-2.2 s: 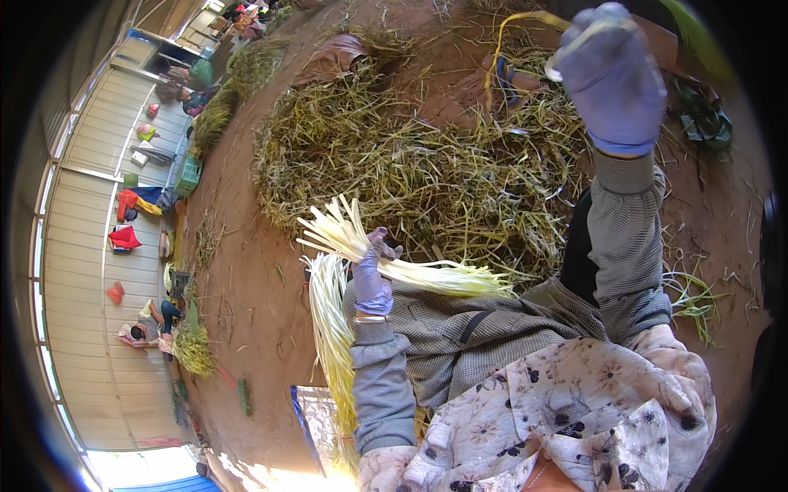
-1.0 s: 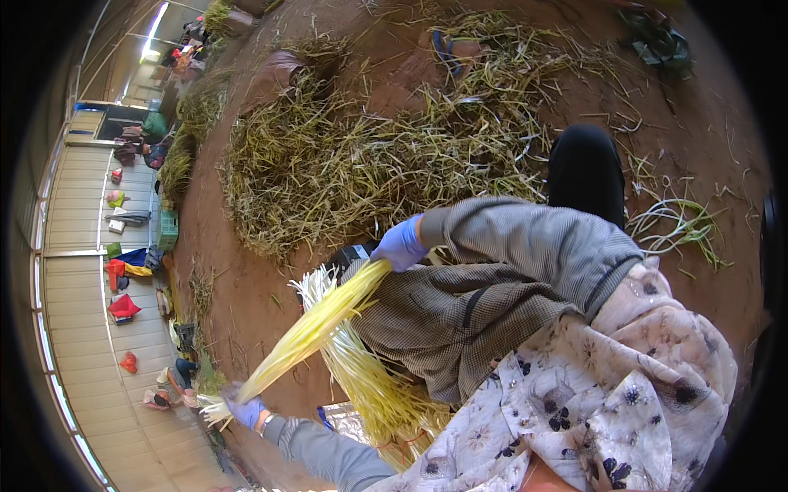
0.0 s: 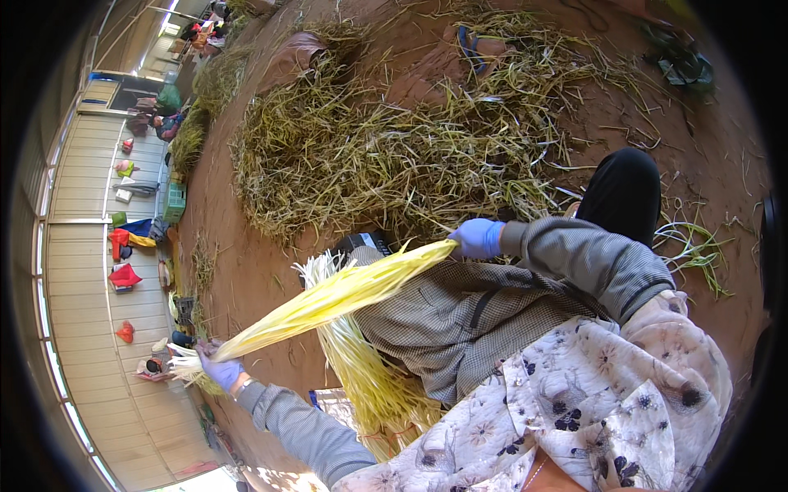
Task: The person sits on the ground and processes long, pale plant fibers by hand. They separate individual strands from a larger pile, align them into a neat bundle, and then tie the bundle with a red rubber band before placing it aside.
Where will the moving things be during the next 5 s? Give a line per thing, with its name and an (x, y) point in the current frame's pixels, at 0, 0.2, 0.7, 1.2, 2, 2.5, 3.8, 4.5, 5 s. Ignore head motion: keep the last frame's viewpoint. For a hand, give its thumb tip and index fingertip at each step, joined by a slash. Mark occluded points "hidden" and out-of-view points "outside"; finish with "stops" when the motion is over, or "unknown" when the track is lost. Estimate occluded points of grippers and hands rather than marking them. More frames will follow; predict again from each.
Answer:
bundle of pale yellow stalks: (314, 307) (296, 304) (298, 227) (338, 334) (347, 334) (346, 334) (349, 343) (354, 334) (349, 330)
left hand: (194, 343)/(198, 337) (151, 344)/(152, 331) (181, 349)/(181, 340) (282, 422)/(282, 420) (295, 424)/(295, 422) (293, 419)/(294, 419) (288, 422)/(285, 416) (290, 422)/(289, 416) (293, 398)/(299, 394)
right hand: (451, 256)/(451, 251) (483, 249)/(486, 249) (489, 134)/(491, 122) (491, 173)/(489, 166) (486, 297)/(481, 294) (454, 278)/(453, 269) (382, 298)/(368, 293) (476, 227)/(471, 229) (427, 275)/(424, 273)

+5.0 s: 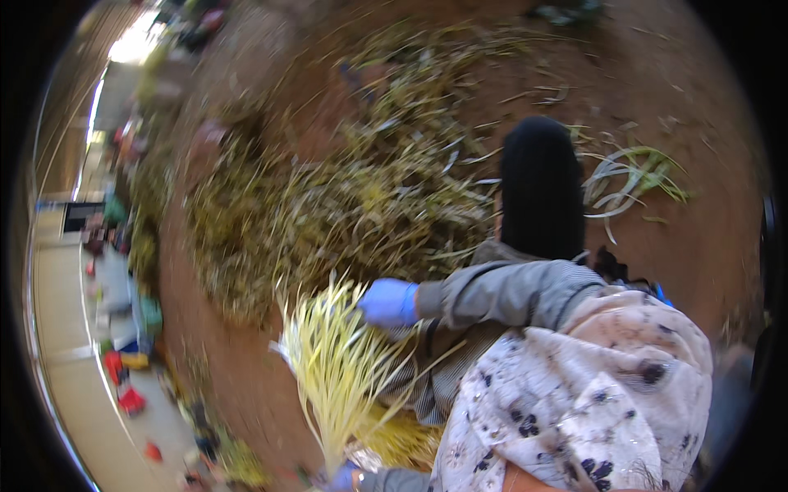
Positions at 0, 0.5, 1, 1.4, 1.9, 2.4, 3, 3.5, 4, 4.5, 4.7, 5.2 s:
bundle of pale yellow stalks: (337, 387) (324, 374) (323, 376) (325, 378) (335, 384) (340, 385) (344, 387) (347, 388) (348, 393) (350, 394) (352, 394) (356, 396)
left hand: (312, 464)/(316, 459) (299, 385)/(305, 382) (294, 381)/(300, 380) (294, 385)/(300, 383) (299, 404)/(304, 403) (306, 473)/(305, 469) (308, 476)/(302, 470) (306, 479)/(300, 472) stops
right hand: (378, 318)/(375, 316) (385, 309)/(385, 308) (397, 294)/(396, 291) (395, 288)/(383, 286) (422, 326)/(415, 319) (415, 238)/(408, 233) (416, 304)/(412, 300) (421, 333)/(419, 332) (374, 330)/(372, 325) (421, 369)/(419, 366) (407, 320)/(398, 320) (419, 308)/(417, 304)

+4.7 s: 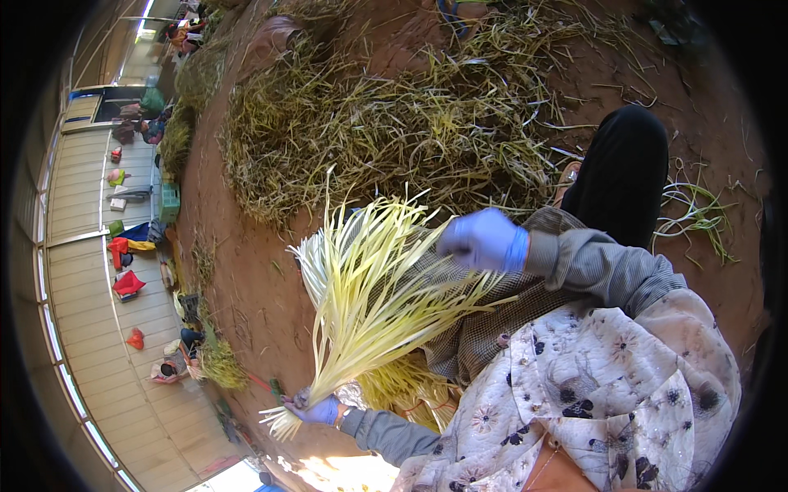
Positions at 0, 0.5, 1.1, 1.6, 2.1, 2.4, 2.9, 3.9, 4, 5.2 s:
bundle of pale yellow stalks: (361, 320) (364, 323) (364, 324) (365, 324) (378, 323) (371, 319) (372, 321) (376, 330) (375, 328) (368, 327)
right hand: (457, 255)/(447, 252) (466, 248)/(464, 244) (462, 228)/(464, 226) (435, 271)/(436, 267) (480, 198)/(477, 190) (425, 238)/(411, 230) (429, 212)/(429, 207) (484, 259)/(475, 259) (489, 257)/(479, 257) (399, 285)/(398, 281)

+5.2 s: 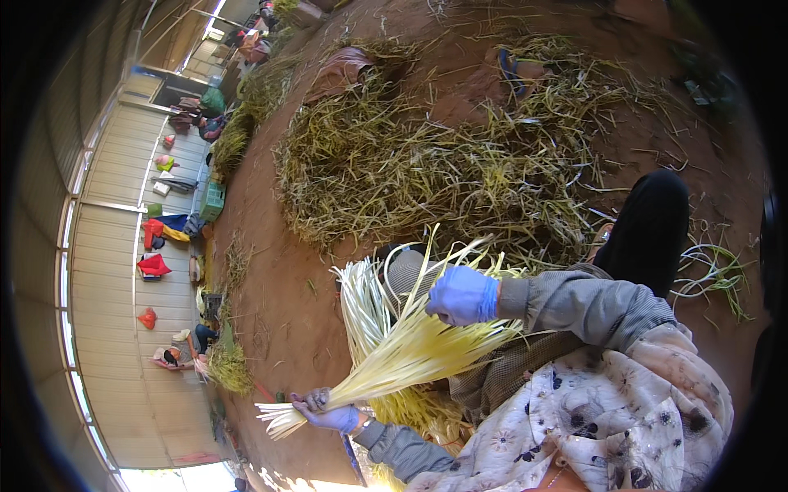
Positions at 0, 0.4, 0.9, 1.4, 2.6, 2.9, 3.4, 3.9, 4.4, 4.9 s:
bundle of pale yellow stalks: (400, 353) (397, 329) (405, 359) (406, 352) (405, 352) (407, 354) (404, 360) (403, 358) (398, 359) (401, 365)
left hand: (295, 404)/(290, 390) (284, 385)/(279, 374) (298, 400)/(293, 389) (297, 400)/(288, 389) (296, 405)/(288, 394) (295, 405)/(288, 396) (293, 408)/(286, 396) (291, 407)/(284, 394) (282, 417)/(277, 405) (283, 416)/(278, 406)
right hand: (441, 314)/(440, 311) (459, 255)/(442, 223) (515, 389)/(499, 376) (490, 289)/(490, 283) (502, 263)/(502, 261) (502, 231)/(489, 211) (477, 233)/(474, 236) (465, 280)/(458, 274) (506, 224)/(507, 223) (501, 263)/(502, 264)

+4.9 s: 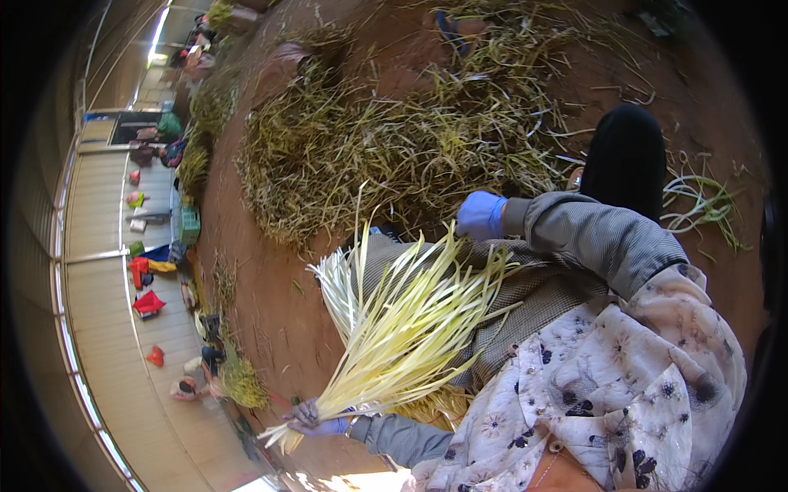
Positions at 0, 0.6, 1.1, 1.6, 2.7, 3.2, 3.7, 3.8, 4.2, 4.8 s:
bundle of pale yellow stalks: (390, 351) (391, 362) (376, 378) (384, 387) (283, 274) (359, 356) (364, 360) (362, 360) (367, 367) (366, 368)
left hand: (289, 424)/(281, 416) (287, 433)/(282, 425) (279, 453)/(276, 447) (297, 482)/(296, 476) (202, 445)/(210, 429) (264, 440)/(245, 421) (266, 442)/(250, 422) (266, 443)/(248, 422) (272, 457)/(253, 436) (268, 455)/(251, 434)
right hand: (469, 230)/(471, 231) (407, 219)/(406, 219) (391, 310)/(376, 311) (398, 338)/(391, 332) (520, 144)/(524, 141) (505, 174)/(507, 170) (447, 213)/(442, 208) (418, 264)/(406, 259) (444, 320)/(443, 314) (422, 256)/(422, 253)

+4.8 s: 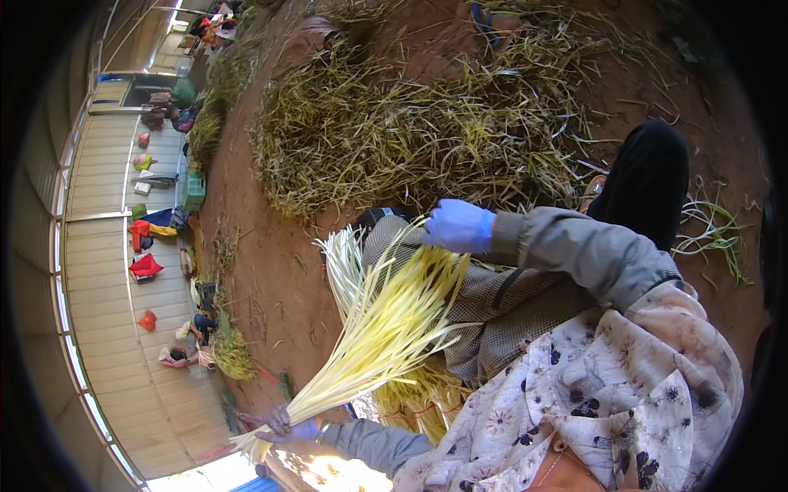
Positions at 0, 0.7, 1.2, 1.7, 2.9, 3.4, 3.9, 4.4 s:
bundle of pale yellow stalks: (366, 351) (356, 351) (337, 407) (349, 340) (370, 302) (378, 297) (371, 292) (371, 292)
thick bundle of white and yellow stalks: (347, 289) (347, 289) (347, 289) (347, 289) (365, 292) (373, 293) stops
small thin blade: hidden hidden hidden hidden (463, 201) (392, 238) (392, 246) (396, 248)
left hand: (256, 433)/(241, 410) (255, 424)/(248, 405) (226, 439)/(229, 424) (312, 291)/(317, 299) (382, 261)/(354, 265) (372, 259)/(357, 263) (332, 275)/(337, 277) (349, 268)/(347, 271)
right hand: (439, 240)/(439, 238) (494, 211)/(481, 196) (475, 206)/(472, 197) (525, 161)/(519, 150) (480, 211)/(480, 207) (417, 232)/(417, 232) (396, 243)/(410, 238) (405, 242)/(412, 242)

